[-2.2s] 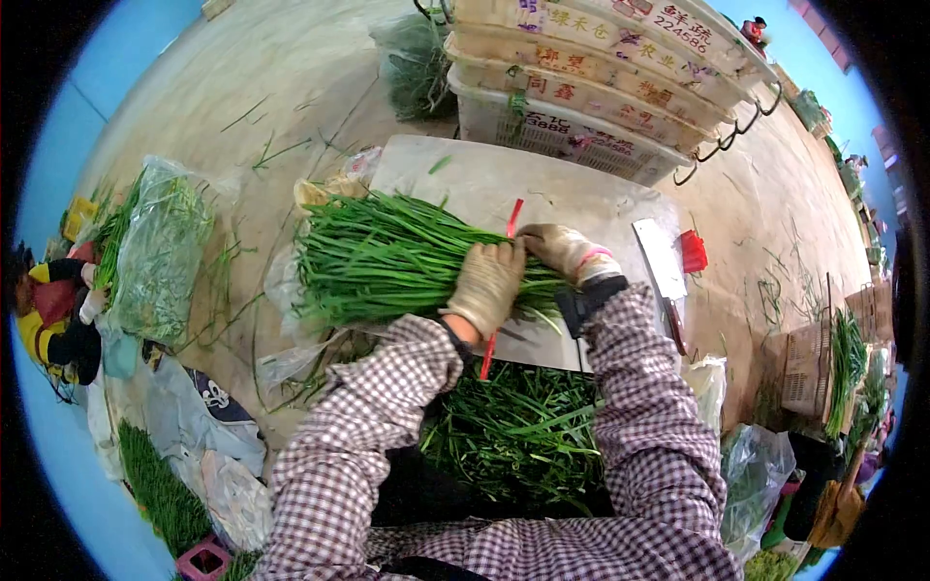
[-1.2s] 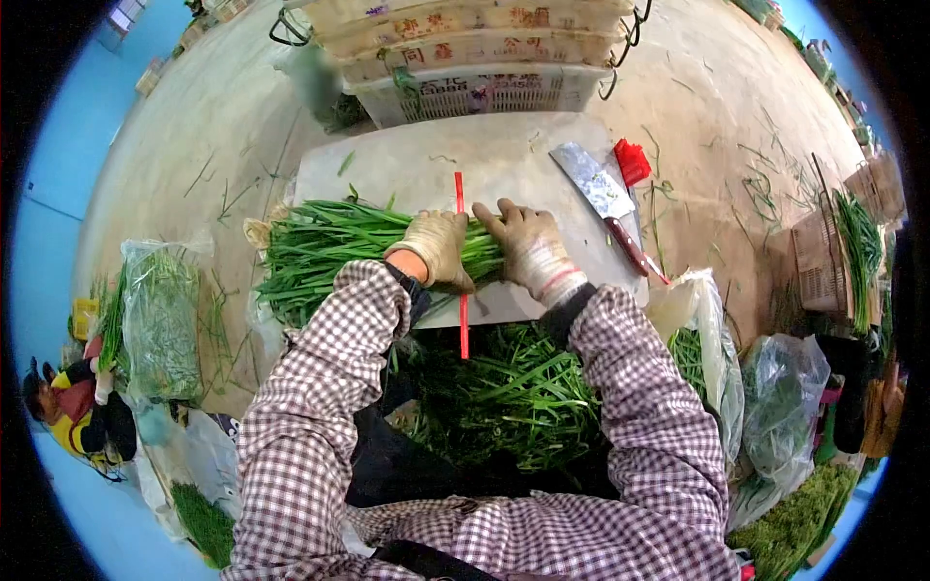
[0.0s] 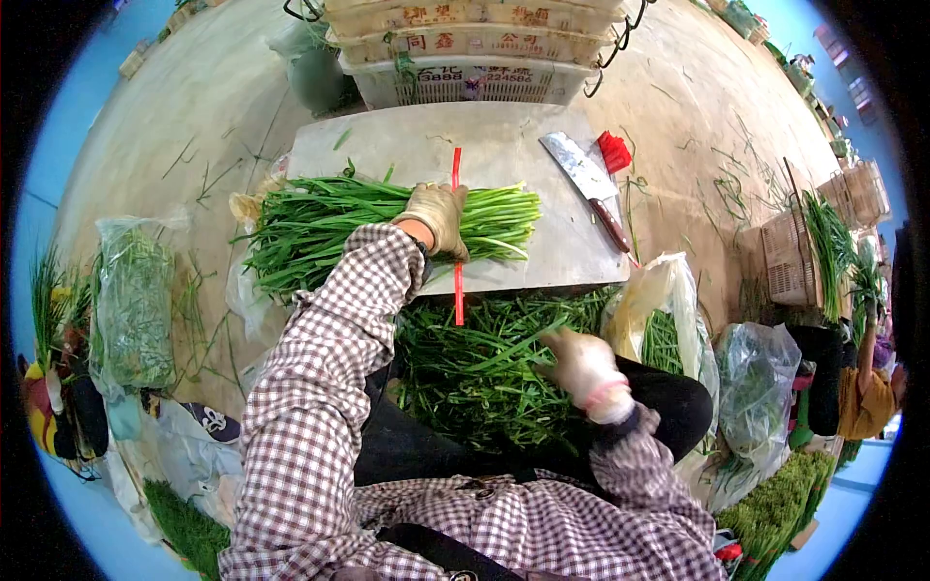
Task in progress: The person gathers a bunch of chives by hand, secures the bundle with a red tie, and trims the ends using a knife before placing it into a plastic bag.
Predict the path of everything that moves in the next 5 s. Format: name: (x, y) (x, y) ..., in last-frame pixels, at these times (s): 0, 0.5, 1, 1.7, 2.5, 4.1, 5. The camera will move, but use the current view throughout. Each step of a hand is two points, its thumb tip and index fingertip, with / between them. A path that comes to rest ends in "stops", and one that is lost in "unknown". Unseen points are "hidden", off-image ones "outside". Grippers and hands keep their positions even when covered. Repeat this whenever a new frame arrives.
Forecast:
first bunch of green chives: (381, 225) (382, 219) (364, 227) (354, 242) (360, 226) (393, 236) (429, 13)
red tie strip: (459, 261) (451, 180) (475, 241) (478, 253) (475, 227) (439, 132) (460, 66)
left hand: (463, 259)/(456, 196) (464, 264)/(465, 192) (462, 246)/(457, 198) (459, 242)/(450, 198) (458, 241)/(468, 211) (440, 200)/(389, 167) (611, 505)/(651, 442)
right hand: (539, 366)/(545, 338) (498, 257)/(495, 267) (467, 172)/(475, 180) (471, 207)/(465, 202) (474, 221)/(469, 205) (443, 137)/(455, 129) (505, 49)/(532, 43)

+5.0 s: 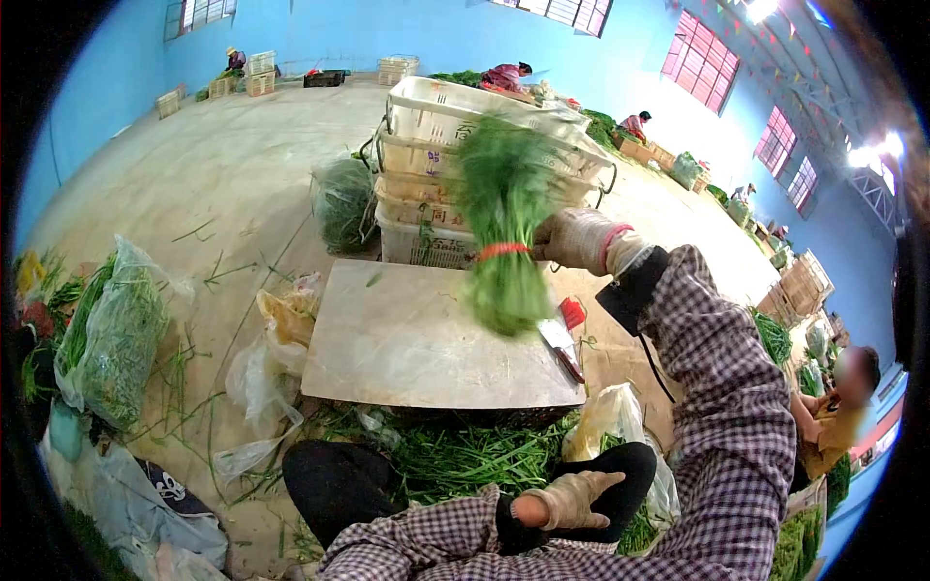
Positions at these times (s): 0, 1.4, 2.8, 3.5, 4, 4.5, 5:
first bunch of green chives: (506, 221) (404, 333) (407, 353) (416, 355) (420, 345) (442, 308) (321, 306)
red tie strip: (503, 250) hidden hidden hidden (455, 367) (387, 335) (212, 236)
cleaver with wooden handle: (559, 343) (559, 343) (506, 358) (506, 367) (527, 323) (499, 411) (507, 399)
left hand: (606, 521)/(622, 475) (468, 362)/(460, 320) (472, 366)/(478, 349) (473, 376)/(475, 348) (459, 380)/(467, 337) (432, 345)/(429, 284) (218, 291)/(220, 225)
right hand: (540, 249)/(549, 246) (507, 371)/(507, 364) (513, 388)/(517, 391) (506, 398)/(511, 403) (542, 353)/(542, 350) (544, 404)/(534, 396) (556, 398)/(551, 388)

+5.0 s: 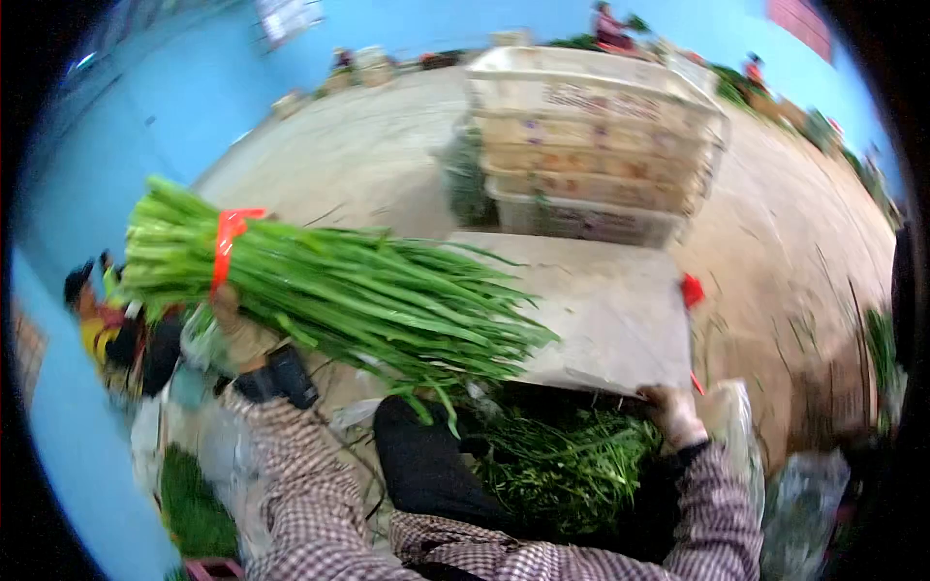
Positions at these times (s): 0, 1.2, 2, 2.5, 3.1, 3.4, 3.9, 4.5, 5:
first bunch of green chives: (334, 290) (341, 303) (169, 355) (205, 351) outside outside hidden hidden hidden
red tie strip: (225, 244) (287, 268) (155, 354) (183, 339) hidden hidden hidden hidden hidden
cleaver with wooden handle: (599, 389) (601, 265) stops
yellowish translucent plastic bag: (731, 428) hidden hidden hidden hidden hidden hidden (689, 424) (705, 403)
left hand: (222, 287)/(243, 231) (276, 290)/(286, 269) (154, 347)/(144, 333) (247, 379)/(213, 350) outside outside (381, 286)/(379, 269) (618, 302)/(624, 304) (682, 354)/(679, 350)
right hand: (651, 396)/(648, 382) (471, 370)/(466, 370) (494, 263)/(492, 223) (248, 376)/(236, 327) (334, 305)/(327, 293) (440, 254)/(432, 246) (557, 230)/(551, 214) (741, 440)/(747, 436) (716, 388)/(717, 393)

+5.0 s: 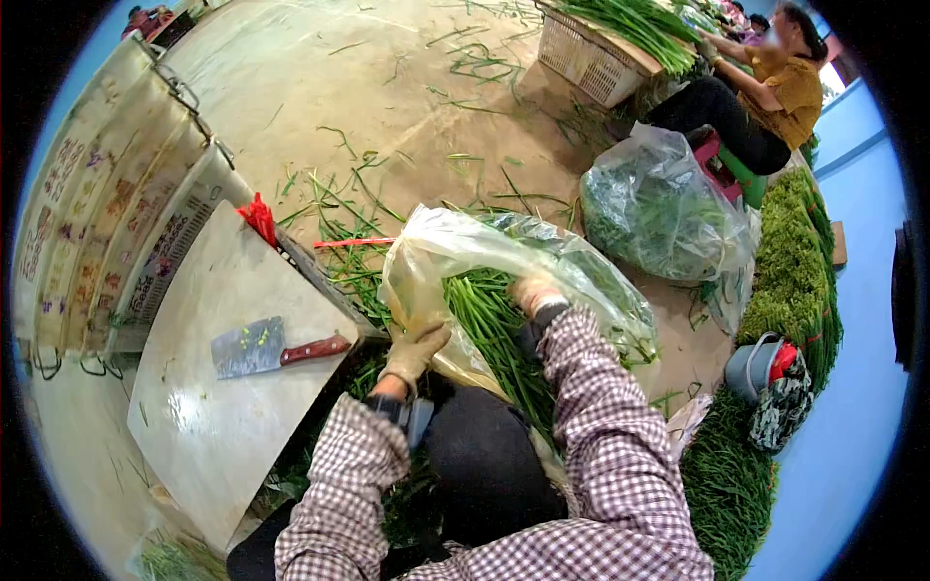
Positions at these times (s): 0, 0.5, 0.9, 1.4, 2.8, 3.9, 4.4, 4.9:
second bunch of green chives: hidden hidden (509, 301) (497, 303) (466, 305) (462, 317) (460, 296) (496, 317)
left hand: (445, 334)/(436, 319) (438, 282)/(412, 269) (432, 297)/(407, 256) (450, 303)/(430, 279) (464, 321)/(457, 309) (474, 350)/(441, 310) (488, 369)/(470, 316) (457, 372)/(467, 320)
right hand: (514, 278)/(518, 276) (509, 200)/(514, 201) (459, 315)/(484, 281) (461, 338)/(484, 310) (488, 358)/(497, 308) (477, 345)/(465, 294) (458, 326)/(451, 276) (559, 327)/(551, 298)

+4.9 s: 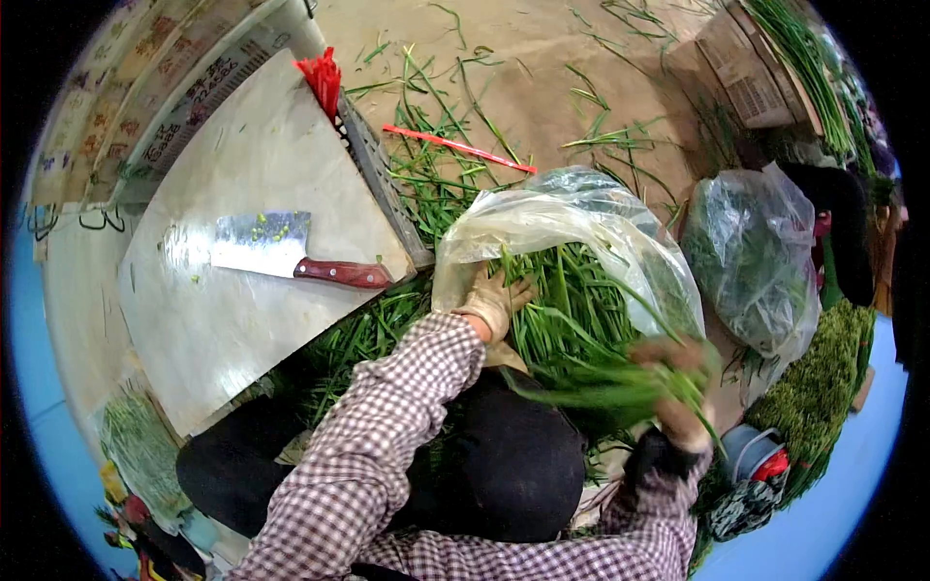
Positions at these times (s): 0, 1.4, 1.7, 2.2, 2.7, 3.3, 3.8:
second bunch of green chives: (625, 385) hidden (162, 315) (153, 352) (179, 292) (78, 338) hidden
left hand: (498, 341)/(532, 288) (187, 333)/(195, 319) (167, 396)/(180, 394) (164, 359)/(183, 348) (146, 283)/(172, 276) (108, 360)/(105, 317) (94, 469)/(49, 384)
right hand: (656, 392)/(662, 349) (74, 442)/(64, 437) (257, 409)/(251, 426) (229, 416)/(230, 365) (164, 258)/(215, 234) (139, 392)/(129, 331) (128, 466)/(84, 383)

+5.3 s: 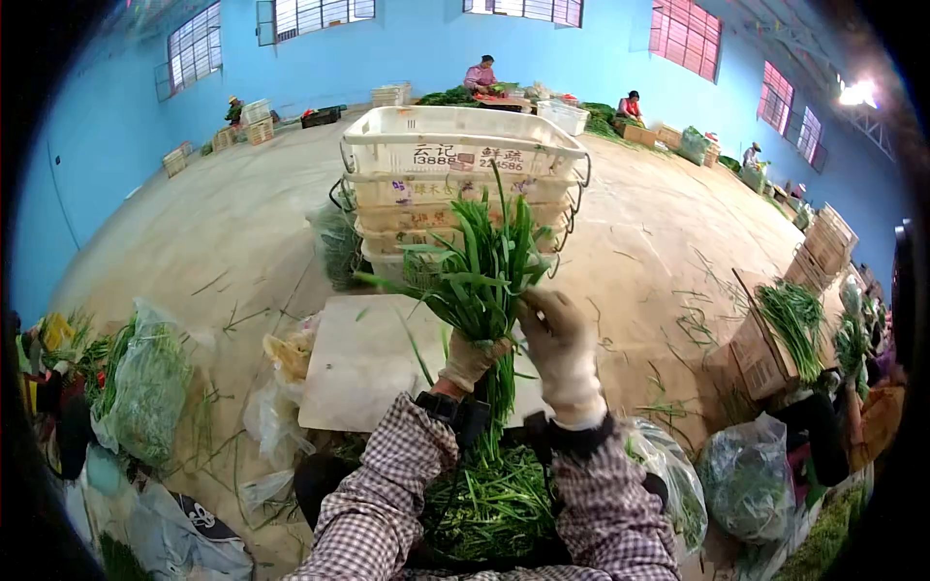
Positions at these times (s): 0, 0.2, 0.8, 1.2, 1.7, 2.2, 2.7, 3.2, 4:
second bunch of green chives: (487, 298) (489, 321) (315, 298) (254, 285) (297, 286) (310, 285) (294, 313) (269, 360) (306, 496)
left hand: (507, 336)/(498, 306) (513, 345)/(505, 315) (293, 263)/(307, 253) (205, 248)/(225, 234) (250, 224)/(277, 216) (300, 244)/(324, 241) (250, 254)/(279, 256) (175, 311)/(196, 276) (186, 512)/(196, 529)
right hand: (527, 312)/(528, 299) (513, 312)/(518, 291) (794, 402)/(790, 394) (593, 455)/(591, 450) (425, 428)/(427, 413) (426, 395)/(454, 318) (507, 518)/(494, 505) (452, 420)/(444, 411) (491, 453)/(493, 446)

